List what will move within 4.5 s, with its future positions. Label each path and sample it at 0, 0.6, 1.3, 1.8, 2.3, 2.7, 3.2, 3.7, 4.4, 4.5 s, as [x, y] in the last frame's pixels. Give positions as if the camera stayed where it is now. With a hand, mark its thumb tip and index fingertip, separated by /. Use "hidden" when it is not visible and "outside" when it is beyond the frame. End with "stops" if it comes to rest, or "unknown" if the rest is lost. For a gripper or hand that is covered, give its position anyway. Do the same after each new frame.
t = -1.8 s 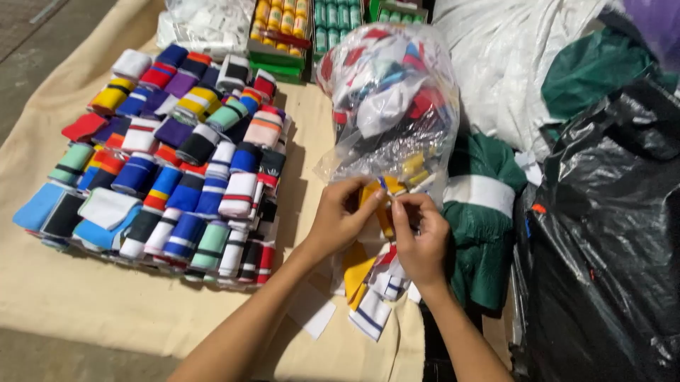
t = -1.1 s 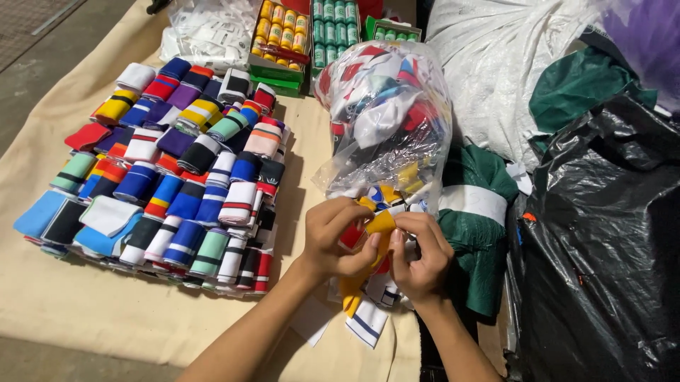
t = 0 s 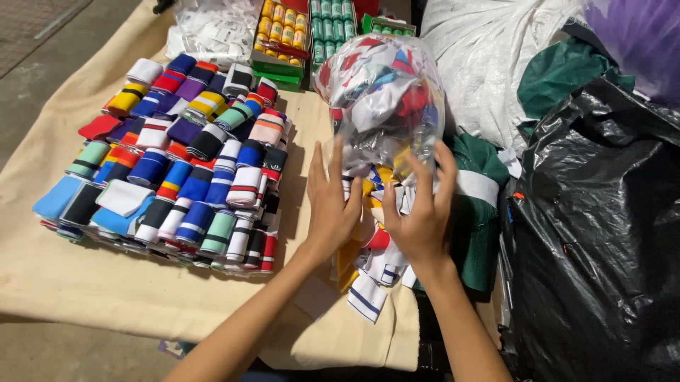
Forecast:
white fabric strip with black stripe: hidden hidden [376, 179] [376, 182] [373, 185] [376, 184] [380, 186] [376, 190] [387, 200] [386, 196]
left hand: [360, 182]/[340, 136] [365, 212]/[362, 204] [370, 197]/[365, 198] [357, 183]/[358, 201] [370, 192]/[364, 185] [374, 197]/[370, 180] [368, 205]/[372, 183] [368, 199]/[373, 177] [378, 208]/[380, 191] [382, 210]/[380, 193]
right hand: [390, 182]/[406, 156] [363, 225]/[366, 206] [380, 192]/[378, 196] [386, 194]/[386, 196] [380, 192]/[388, 187] [387, 190]/[394, 183] [387, 189]/[390, 183] [380, 199]/[386, 195] [399, 189]/[394, 197] [398, 188]/[400, 189]

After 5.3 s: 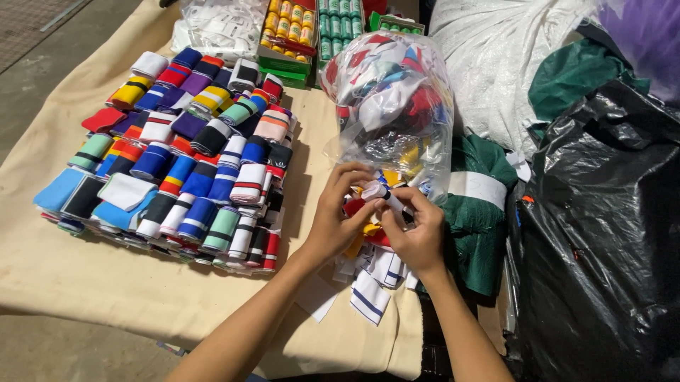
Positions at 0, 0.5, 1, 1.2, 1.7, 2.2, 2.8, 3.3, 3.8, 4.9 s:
white fabric strip with black stripe: [385, 195] [384, 191] [381, 191] [378, 186] [273, 188] [287, 159] [272, 145] [277, 151] [275, 148] [271, 149]
left hand: [383, 198]/[375, 176] [384, 204]/[378, 181] [379, 201]/[370, 183] [371, 195]/[365, 180] [261, 216]/[255, 193] [237, 191]/[239, 175] [273, 191]/[278, 163] [275, 192]/[276, 168] [279, 191]/[273, 165] [282, 196]/[272, 159]
right hand: [385, 209]/[385, 200] [390, 199]/[388, 190] [387, 196]/[388, 181] [388, 191]/[387, 178] [278, 182]/[273, 176] [298, 147]/[288, 140] [273, 142]/[271, 134] [283, 144]/[283, 139] [277, 153]/[283, 148] [277, 159]/[274, 151]

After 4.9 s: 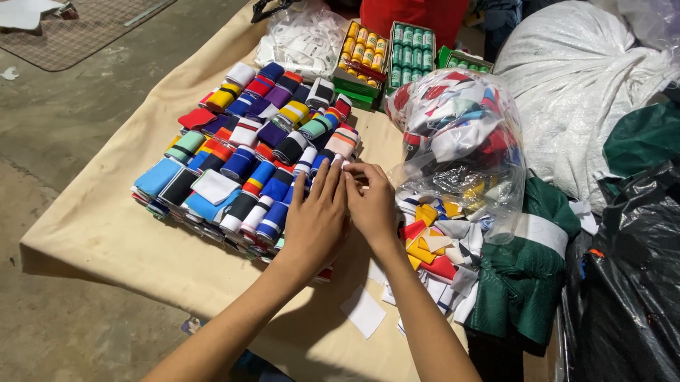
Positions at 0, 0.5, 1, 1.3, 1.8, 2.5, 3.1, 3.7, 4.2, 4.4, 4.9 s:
mint green and white striped fabric strip: hidden hidden hidden hidden hidden hidden [440, 245] [444, 231] [446, 243] [447, 245] [454, 239]
red fabric strip: [441, 267] [440, 259] [440, 251] [439, 246] [442, 241] [431, 233] [436, 214] [431, 274] stops
left hand: [346, 210]/[343, 174] [378, 247]/[385, 190] [451, 244]/[450, 214] [434, 233]/[440, 221] [436, 230]/[445, 220] [444, 236]/[449, 224] [440, 235]/[453, 225] [442, 221]/[455, 212] [427, 218]/[448, 207] [425, 217]/[443, 209] [448, 229]/[449, 209]
right hand: [348, 175]/[345, 167] [385, 192]/[376, 189] [456, 229]/[458, 227] [438, 247]/[449, 231] [450, 251]/[456, 228] [442, 253]/[439, 243] [455, 244]/[454, 230] [445, 241]/[467, 227] [468, 235]/[465, 224] [440, 245]/[461, 222] [450, 241]/[485, 211]

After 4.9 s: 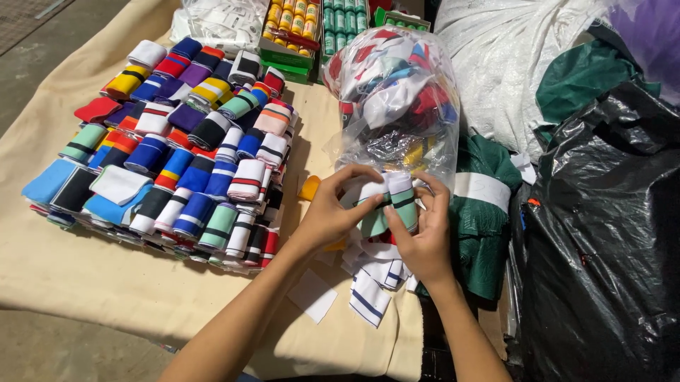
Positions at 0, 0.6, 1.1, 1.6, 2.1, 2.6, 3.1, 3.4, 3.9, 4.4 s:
mint green and white striped fabric strip: [393, 207] [389, 210] [383, 212] [378, 209] [377, 199] [365, 190] [398, 219] [398, 206] [406, 212] [398, 211]
left hand: [385, 197]/[384, 176] [383, 200]/[386, 179] [390, 209]/[373, 174] [367, 185]/[356, 160] [361, 171]/[353, 156] [336, 166]/[339, 148] [400, 226]/[385, 202] [394, 219]/[384, 224] [402, 248]/[399, 207] [397, 222]/[391, 201]
right hand: [390, 210]/[421, 174] [399, 199]/[409, 176] [385, 222]/[384, 199] [390, 212]/[397, 205] [388, 212]/[394, 220] [364, 243]/[381, 203] [411, 214]/[402, 221] [402, 206]/[403, 208] [401, 197]/[400, 194] [400, 202]/[391, 200]

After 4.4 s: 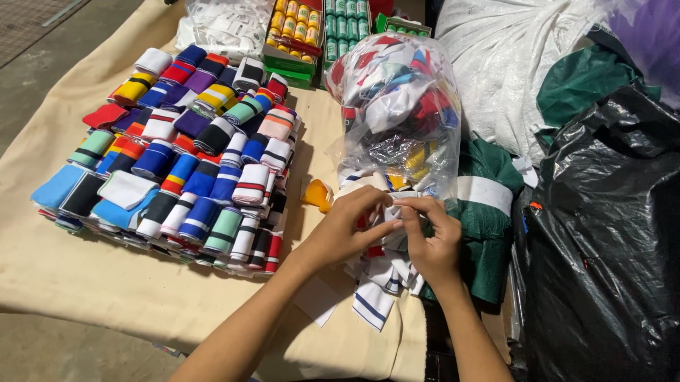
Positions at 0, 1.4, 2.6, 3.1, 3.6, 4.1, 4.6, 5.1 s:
mint green and white striped fabric strip: [399, 214] [384, 188] [407, 216] [413, 206] [404, 201] [401, 201] [363, 168] [385, 201]
red thread snips: [297, 47] [297, 47] [297, 47] [291, 15] [296, 46] [330, 87] [400, 216] [409, 218]
left hand: [399, 225]/[393, 204] [362, 181]/[369, 159] [339, 168]/[336, 155] [338, 158]/[325, 141] [335, 160]/[320, 137] [339, 158]/[323, 139] [371, 184]/[372, 176] [378, 213]/[379, 186]
right hand: [401, 205]/[393, 203] [393, 207]/[395, 222] [317, 125]/[312, 126] [310, 32]/[304, 7] [304, 53]/[310, 46] [330, 100]/[317, 90] [393, 212]/[384, 215] [388, 219]/[395, 237]

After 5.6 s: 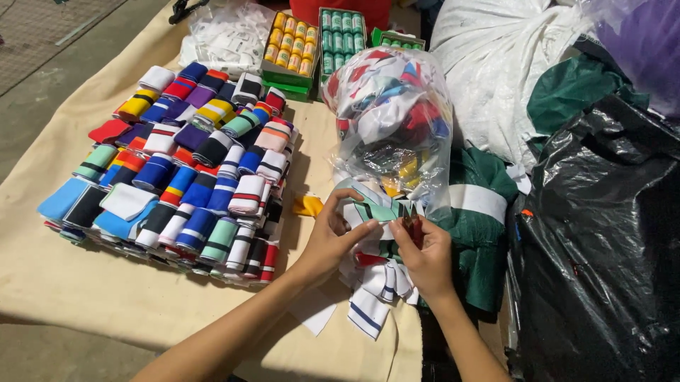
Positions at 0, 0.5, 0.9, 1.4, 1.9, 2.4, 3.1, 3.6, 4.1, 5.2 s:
mint green and white striped fabric strip: [382, 211] [372, 210] [376, 212] [382, 214] [387, 215] [387, 214] [377, 212] [376, 216] [365, 207] [375, 214]
red thread snips: [412, 226] [405, 219] [405, 220] [412, 221] [424, 220] [414, 227] [398, 217] [391, 223] [392, 207] [393, 210]
left hand: [371, 223]/[358, 199] [386, 220]/[386, 206] [383, 225]/[385, 211] [379, 220]/[384, 209] [381, 220]/[371, 181] [386, 233]/[388, 205] [377, 220]/[375, 200] [373, 229]/[376, 209] [374, 202]/[372, 185] [377, 209]/[383, 190]
right hand: [390, 223]/[394, 238] [390, 220]/[389, 231] [390, 222]/[391, 237] [392, 221]/[394, 239] [404, 220]/[400, 230] [391, 227]/[391, 237] [404, 223]/[382, 210] [399, 231]/[384, 223] [405, 209]/[385, 204] [402, 219]/[388, 212]

